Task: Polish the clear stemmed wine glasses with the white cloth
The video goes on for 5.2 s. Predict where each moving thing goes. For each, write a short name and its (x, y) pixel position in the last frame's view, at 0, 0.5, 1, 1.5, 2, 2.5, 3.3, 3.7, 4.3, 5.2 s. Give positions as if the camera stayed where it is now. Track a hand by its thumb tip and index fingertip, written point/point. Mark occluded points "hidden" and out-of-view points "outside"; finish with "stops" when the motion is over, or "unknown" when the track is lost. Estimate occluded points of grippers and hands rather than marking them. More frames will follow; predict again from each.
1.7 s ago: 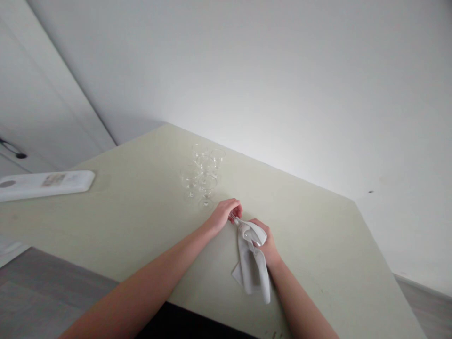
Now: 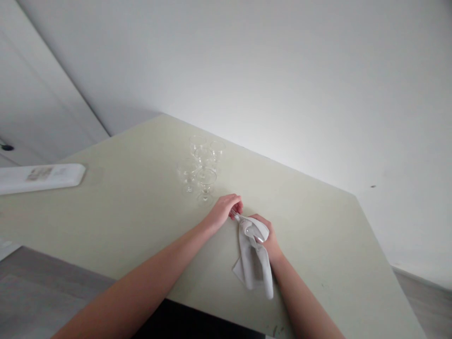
right hand: (248, 232)/(245, 226) (249, 233)/(245, 226) (248, 233)/(245, 226) (248, 234)/(246, 226) (248, 232)/(248, 228) (252, 229)/(254, 233) (247, 232)/(246, 224) (247, 234)/(246, 230) (245, 232)/(243, 222) unknown

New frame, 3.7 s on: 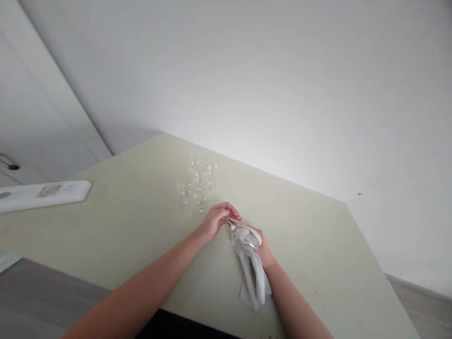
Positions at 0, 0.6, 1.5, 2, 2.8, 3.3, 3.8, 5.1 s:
left hand: (232, 212)/(235, 216) (234, 212)/(235, 213) (234, 212)/(236, 215) (233, 209)/(233, 212) (227, 206)/(231, 211) (224, 204)/(228, 210) (225, 204)/(228, 210) (228, 207)/(230, 214)

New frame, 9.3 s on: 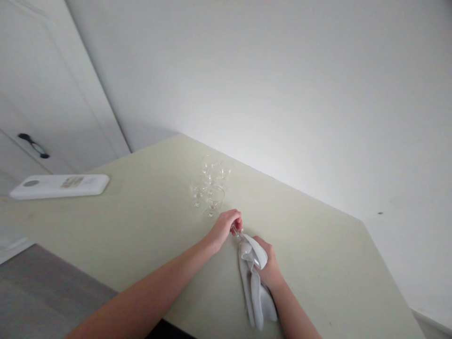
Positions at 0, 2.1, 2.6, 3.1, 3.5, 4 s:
clear stemmed wine glass: (246, 247) (248, 246) (248, 249) (254, 243) (256, 244) (251, 244)
white cloth: (255, 279) (254, 273) (255, 275) (263, 285) (261, 280) (259, 281)
left hand: (241, 215)/(239, 223) (247, 214)/(246, 220) (248, 220)/(249, 224) (247, 215)/(246, 223) (247, 219)/(248, 221) (245, 217)/(244, 224)
right hand: (248, 256)/(246, 252) (249, 250)/(246, 240) (251, 252)/(247, 240) (250, 246)/(247, 243) (253, 248)/(251, 248) (249, 251)/(248, 249)

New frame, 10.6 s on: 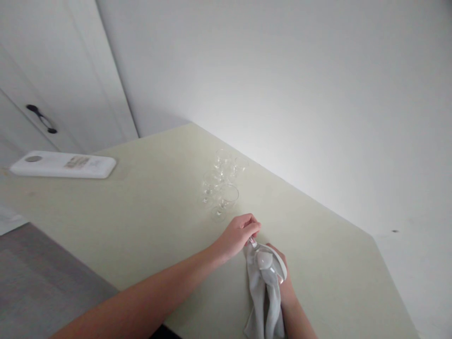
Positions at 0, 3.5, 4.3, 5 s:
left hand: (262, 226)/(257, 233) (256, 218)/(249, 231) stops

